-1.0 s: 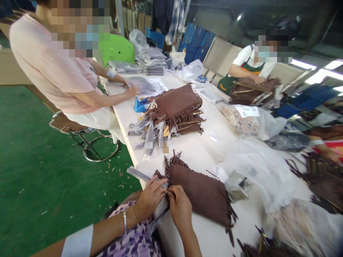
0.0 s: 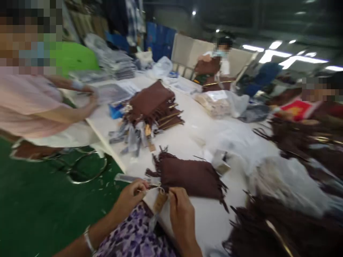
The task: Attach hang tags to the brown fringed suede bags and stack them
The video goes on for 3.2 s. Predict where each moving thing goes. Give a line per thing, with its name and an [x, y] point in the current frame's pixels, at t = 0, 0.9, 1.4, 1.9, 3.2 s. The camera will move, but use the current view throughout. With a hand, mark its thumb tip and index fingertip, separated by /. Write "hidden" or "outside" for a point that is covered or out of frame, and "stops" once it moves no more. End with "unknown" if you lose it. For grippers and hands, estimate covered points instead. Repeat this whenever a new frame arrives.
kraft paper hang tag: [159, 201] [154, 196] [154, 197] [155, 193] [155, 194]
left hand: [145, 193]/[142, 196] [141, 207]/[138, 209] [144, 198]/[144, 205] [146, 202]/[146, 206] [143, 198]/[144, 204]

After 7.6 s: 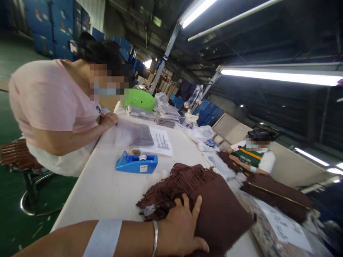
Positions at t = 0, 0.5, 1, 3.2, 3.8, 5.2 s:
brown fringed suede bag: [212, 207] [217, 179] [208, 170] hidden hidden hidden
stack of brown fringed bags: [185, 203] [212, 186] [204, 177] hidden hidden hidden
left hand: [212, 255]/[200, 196] [204, 205]/[205, 181] [195, 196]/[194, 183] unknown

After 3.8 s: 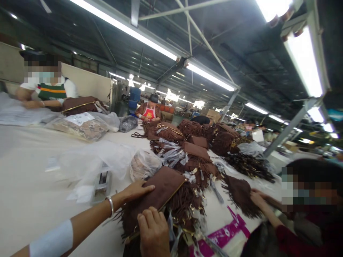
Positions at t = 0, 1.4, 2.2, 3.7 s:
brown fringed suede bag: [155, 194] [177, 180] [175, 185] [10, 252]
left hand: [155, 187]/[150, 190] [179, 173]/[175, 172] [182, 169]/[178, 173] outside
right hand: [141, 219]/[138, 217] [181, 192]/[183, 190] [199, 211]/[197, 211] unknown

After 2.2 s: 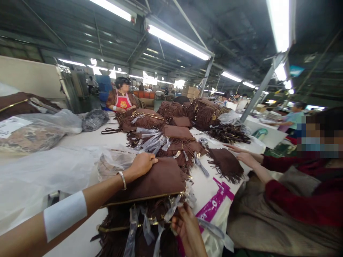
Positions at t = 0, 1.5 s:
brown fringed suede bag: [150, 181] outside
left hand: [157, 160]/[153, 165] outside

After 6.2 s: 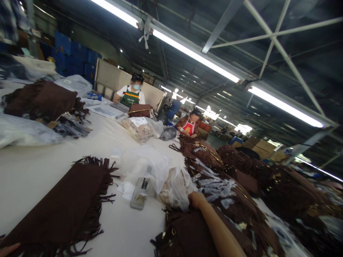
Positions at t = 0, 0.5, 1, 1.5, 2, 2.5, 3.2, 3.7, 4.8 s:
brown fringed suede bag: [67, 203] [67, 203] [67, 203] [67, 203] [67, 203] [67, 203] [67, 203] [67, 203] [52, 214]
kraft paper hang tag: hidden hidden [200, 184] [183, 196] [135, 228] [101, 216] outside hidden hidden

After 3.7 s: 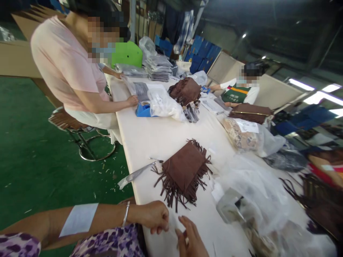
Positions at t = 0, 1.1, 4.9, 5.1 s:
brown fringed suede bag: [185, 168] [179, 168] [176, 170] [172, 171]
kraft paper hang tag: hidden hidden [149, 195] [143, 193]
left hand: [167, 231]/[164, 231] [146, 174]/[146, 176] [147, 162]/[147, 172] [137, 163]/[142, 172]
right hand: [174, 227]/[174, 218] [158, 185]/[155, 188] [151, 178]/[148, 169] [150, 170]/[151, 162]

